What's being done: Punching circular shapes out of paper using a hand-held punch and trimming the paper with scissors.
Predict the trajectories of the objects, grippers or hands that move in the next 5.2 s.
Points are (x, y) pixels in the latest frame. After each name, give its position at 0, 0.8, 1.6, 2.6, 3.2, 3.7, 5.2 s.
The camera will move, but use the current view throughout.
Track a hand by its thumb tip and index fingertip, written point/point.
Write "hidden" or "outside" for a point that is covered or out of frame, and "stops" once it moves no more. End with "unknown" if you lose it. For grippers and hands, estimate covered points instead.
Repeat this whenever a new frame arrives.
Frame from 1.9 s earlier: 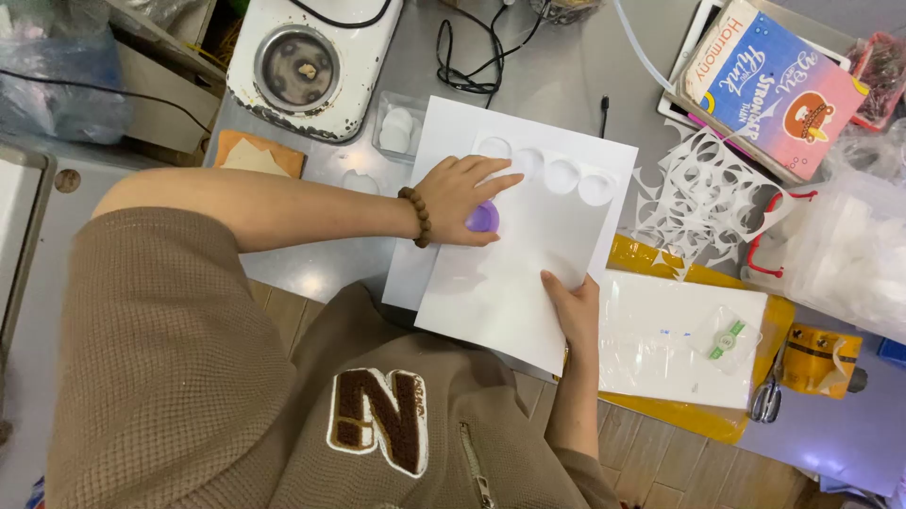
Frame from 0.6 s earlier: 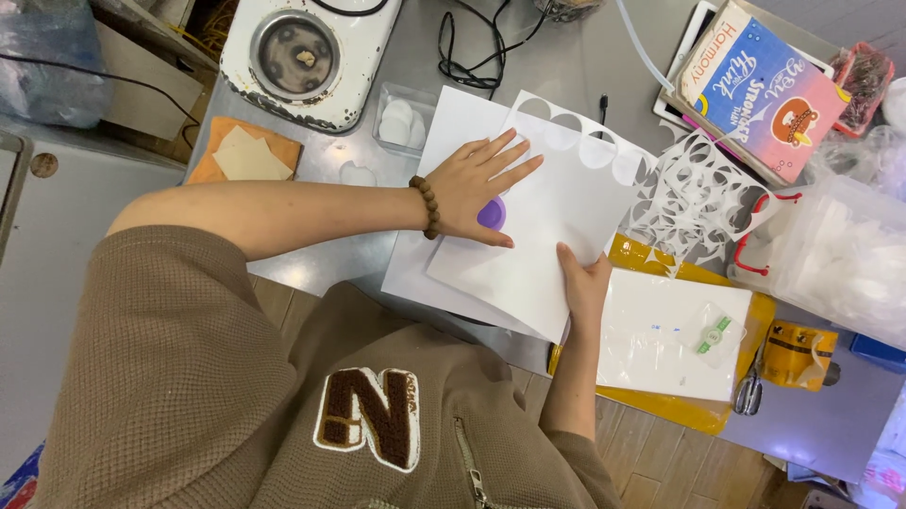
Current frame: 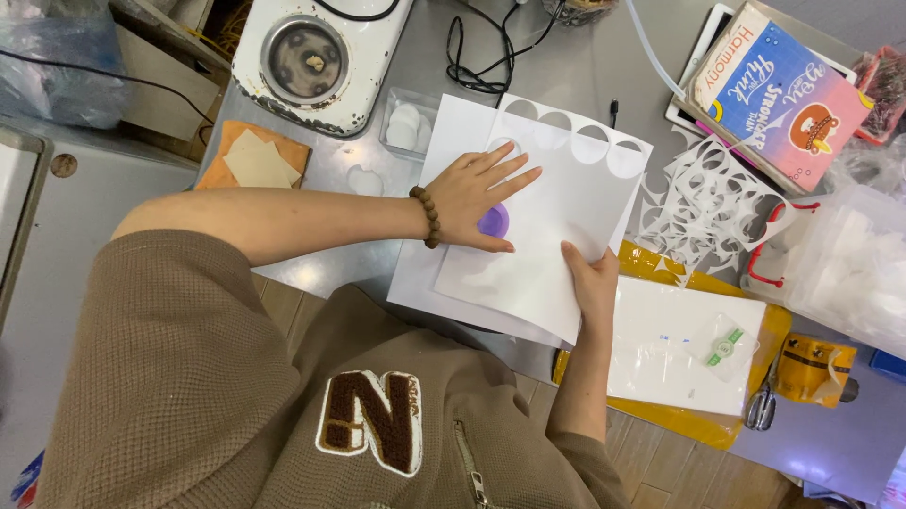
purple circle punch: (490, 221) (498, 212) (496, 214) (488, 223) (493, 228) (502, 225) (511, 211)
white paper sheet with punched edges: (545, 219) (566, 218) (568, 194) (564, 195) (629, 239) (619, 251) (606, 255)
white square board: (456, 141) (456, 141) (456, 141) (456, 141) (456, 141) (530, 183) (536, 197)
left hand: (510, 251)/(536, 168) (520, 238)/(542, 157) (518, 243)/(545, 162) (498, 210)/(534, 173) (519, 208)/(533, 166) (515, 200)/(510, 155) (536, 225)/(505, 190)
right hand: (566, 245)/(571, 230) (588, 250)/(594, 238) (585, 220)/(591, 208) (579, 218)/(584, 211) (627, 278)/(640, 267) (593, 291)/(608, 282) (583, 292)/(593, 286)

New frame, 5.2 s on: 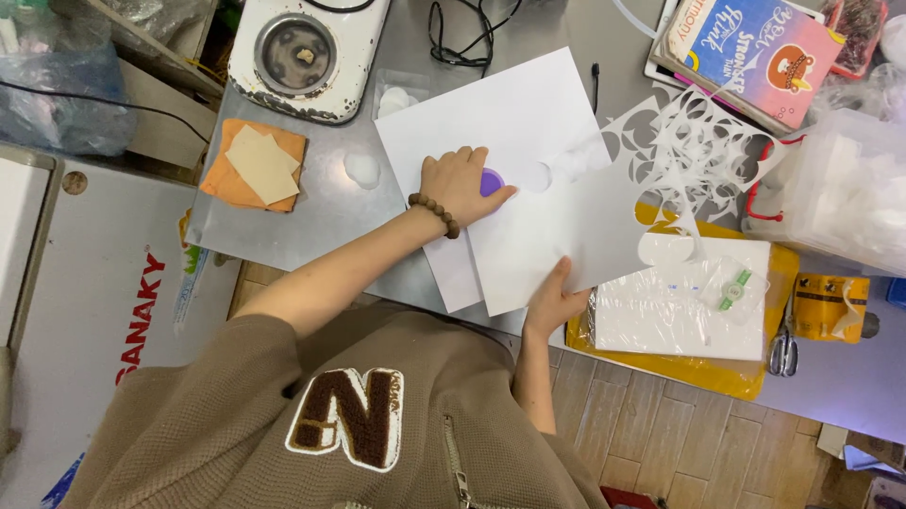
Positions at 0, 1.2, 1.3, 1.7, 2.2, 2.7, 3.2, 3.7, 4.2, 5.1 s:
purple circle punch: (487, 184) (476, 196) (481, 197) (490, 200) (476, 163) (452, 194) (428, 233) (453, 239) (538, 235) (490, 197)
white paper sheet with punched edges: (587, 223) (670, 268) (675, 275) (671, 275) (664, 273) (632, 245) (669, 286) stops
white square board: (495, 148) (512, 192) stops
stack of white paper circles: hidden hidden hidden hidden hidden (467, 194) (441, 235) (469, 244) (489, 239) (527, 230)
left hand: (511, 194)/(480, 164) (486, 197)/(474, 148) (484, 207)/(478, 170) (496, 201)/(482, 174) (462, 123)/(468, 143) (437, 163)/(458, 169) (410, 202)/(430, 212) (436, 206)/(453, 213) (529, 239)/(531, 203) (473, 162)/(483, 164)
right hand: (567, 259)/(577, 255) (644, 297)/(658, 293) (650, 304)/(666, 299) (648, 301)/(660, 297) (645, 302)/(659, 296) (628, 273)/(650, 260) (674, 299)/(692, 289) (686, 280)/(757, 285) (570, 217)/(533, 189) (563, 219)/(551, 190)

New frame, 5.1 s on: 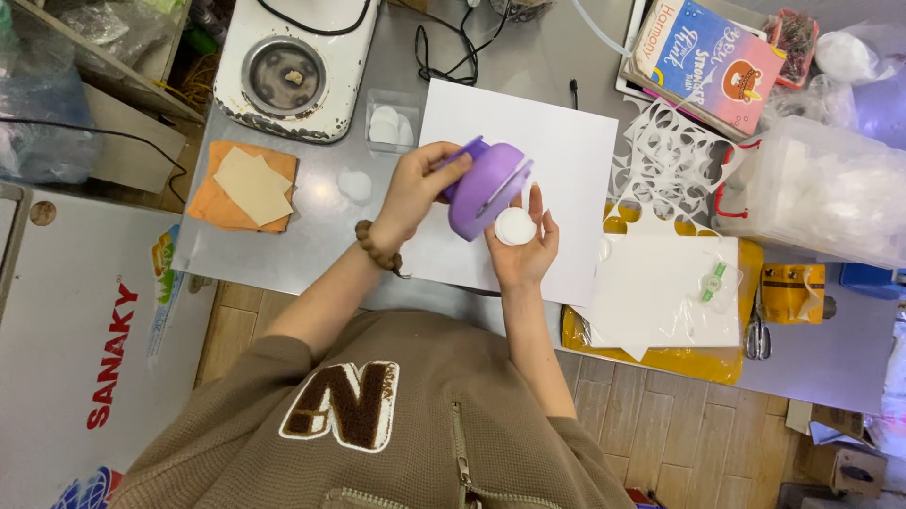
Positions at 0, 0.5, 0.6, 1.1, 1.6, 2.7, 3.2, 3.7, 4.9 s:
purple circle punch: (486, 187) (448, 203) (411, 209) (368, 252) (353, 260) stops
stack of white paper circles: (514, 226) (526, 239) (531, 243) (542, 246) (538, 244) (517, 213) (470, 189) (421, 163) (403, 188)
left hand: (466, 158)/(474, 162) (427, 171)/(441, 182) (407, 195)/(401, 180) (368, 264)/(353, 240) (496, 200)/(485, 173) (513, 220)/(520, 185) (505, 227)/(520, 208) (417, 168)/(424, 142) (388, 192)/(384, 167)
right hand: (547, 214)/(535, 188) (534, 241)/(537, 198) (536, 244)/(544, 199) (549, 242)/(558, 207) (537, 248)/(553, 234) (518, 224)/(524, 198) (531, 211)/(521, 191) (468, 215)/(471, 188) (423, 174)/(403, 155)

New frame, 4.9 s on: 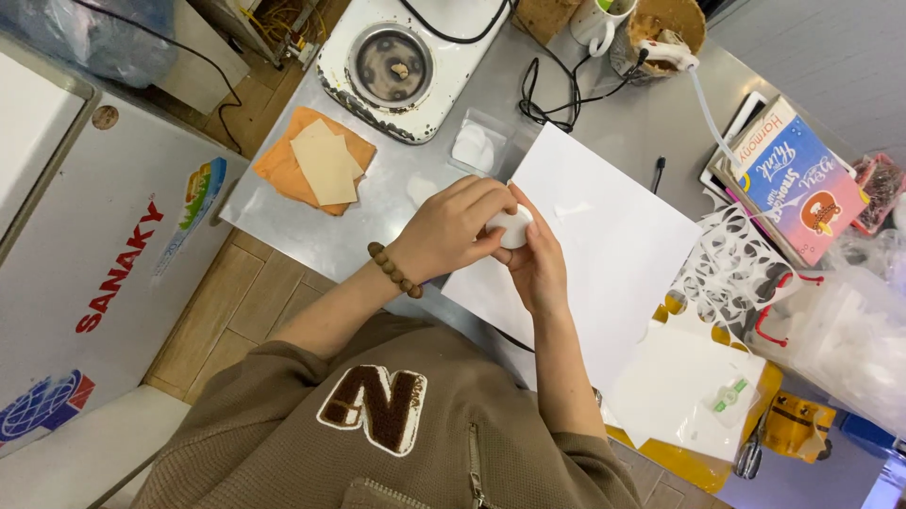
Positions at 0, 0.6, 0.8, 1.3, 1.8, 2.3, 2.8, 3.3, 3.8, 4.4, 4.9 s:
stack of white paper circles: (510, 228) (528, 232) (553, 248) (562, 269) (566, 250) (579, 268) (576, 263) (572, 261) (559, 259) (548, 238) (543, 236)
left hand: (498, 229)/(507, 207) (508, 250)/(507, 245) (458, 159)/(466, 152) (461, 150)/(462, 154) (547, 257)/(539, 224) (562, 257)/(563, 241) (563, 252)/(566, 233) (555, 246)/(560, 226) (552, 268)/(568, 243) (473, 157)/(474, 152) (471, 151)/(473, 136)
right hand: (533, 221)/(510, 191) (553, 230)/(528, 200) (572, 250)/(553, 228) (581, 269)/(563, 247) (580, 254)/(572, 230) (574, 267)/(581, 254) (594, 269)/(592, 254) (599, 274)/(587, 249) (565, 267)/(557, 252) (545, 246)/(550, 233) (540, 247)/(544, 235)

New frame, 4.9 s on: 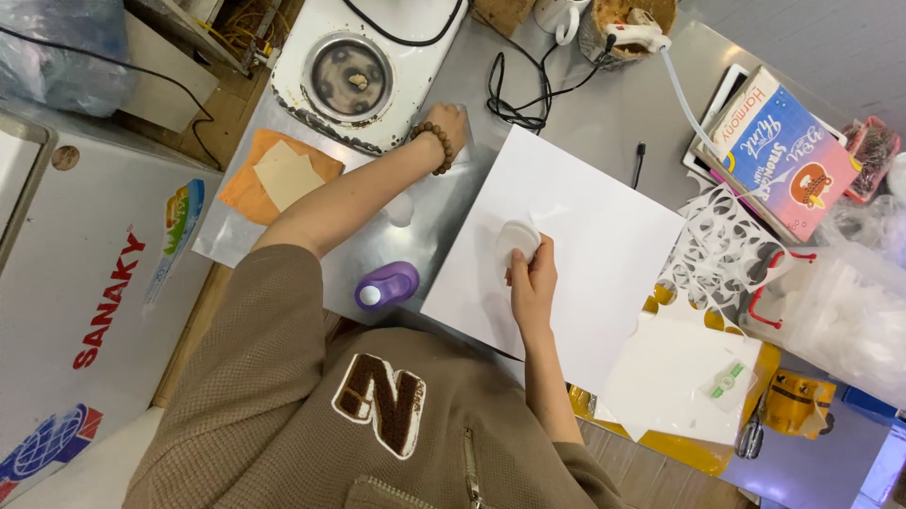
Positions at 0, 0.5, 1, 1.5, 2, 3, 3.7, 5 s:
white square board: (553, 260) (553, 260) (553, 260) (553, 260) (553, 260) (553, 260) (553, 260) (592, 235)
stack of white paper circles: (518, 240) (521, 243) (449, 116) hidden hidden hidden (467, 131) (467, 131)
left hand: (446, 148)/(446, 133) (452, 150)/(445, 134) (444, 168)/(449, 153) (445, 186)/(437, 162) (437, 178)/(425, 135) (440, 176)/(444, 163) (423, 172)/(431, 145) (594, 230)/(631, 196)
right hand: (517, 250)/(521, 237) (519, 253)/(522, 239) (467, 120)/(461, 107) (443, 155)/(431, 146) (445, 150)/(437, 132) (447, 151)/(445, 150) (541, 190)/(533, 171) (648, 407)/(653, 406)

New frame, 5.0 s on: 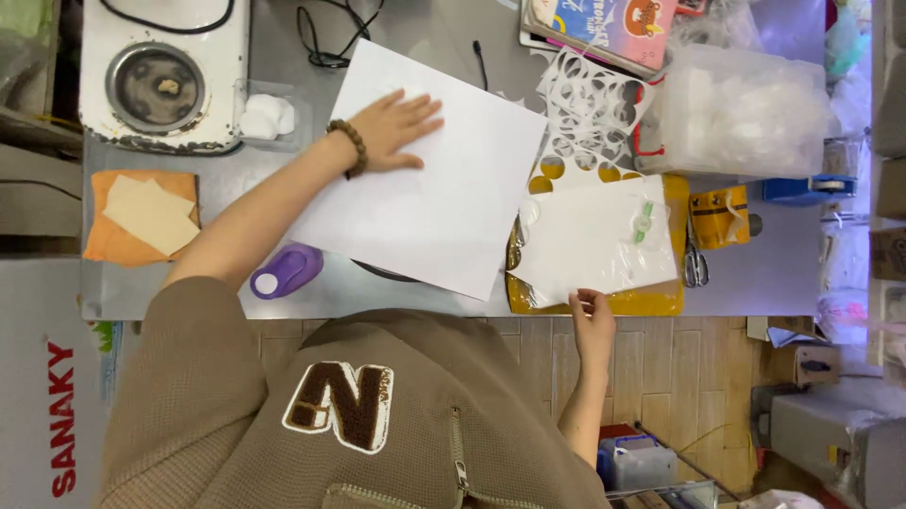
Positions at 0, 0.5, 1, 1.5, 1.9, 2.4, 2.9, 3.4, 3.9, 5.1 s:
purple circle punch: (287, 270) (287, 270) (287, 270) (287, 270) (287, 270) (287, 270) (287, 270) (287, 270) (324, 279) (425, 188)
white paper sheet with punched edges: (573, 233) (573, 233) (558, 238) (676, 215) (608, 207) (458, 193) (468, 195) (473, 221) (483, 223) (526, 245)
white square board: (418, 170) (381, 173) (391, 182) (405, 194) stops
left hand: (422, 165)/(440, 117) (500, 114)/(504, 96) (463, 279)/(460, 241) (513, 287)/(508, 243) (474, 207)/(471, 202) (399, 179)/(395, 167) (403, 182)/(398, 170) (400, 231)/(400, 211) (340, 256)/(305, 232) (394, 185)/(421, 161)
right hand: (573, 296)/(580, 293) (585, 290)/(592, 289) (559, 250)/(581, 260) (624, 255)/(640, 243) (558, 246)/(585, 214) (513, 202)/(517, 182) (491, 208)/(499, 199) (519, 250)/(525, 240) (524, 259)/(531, 238) (542, 281)/(548, 267)

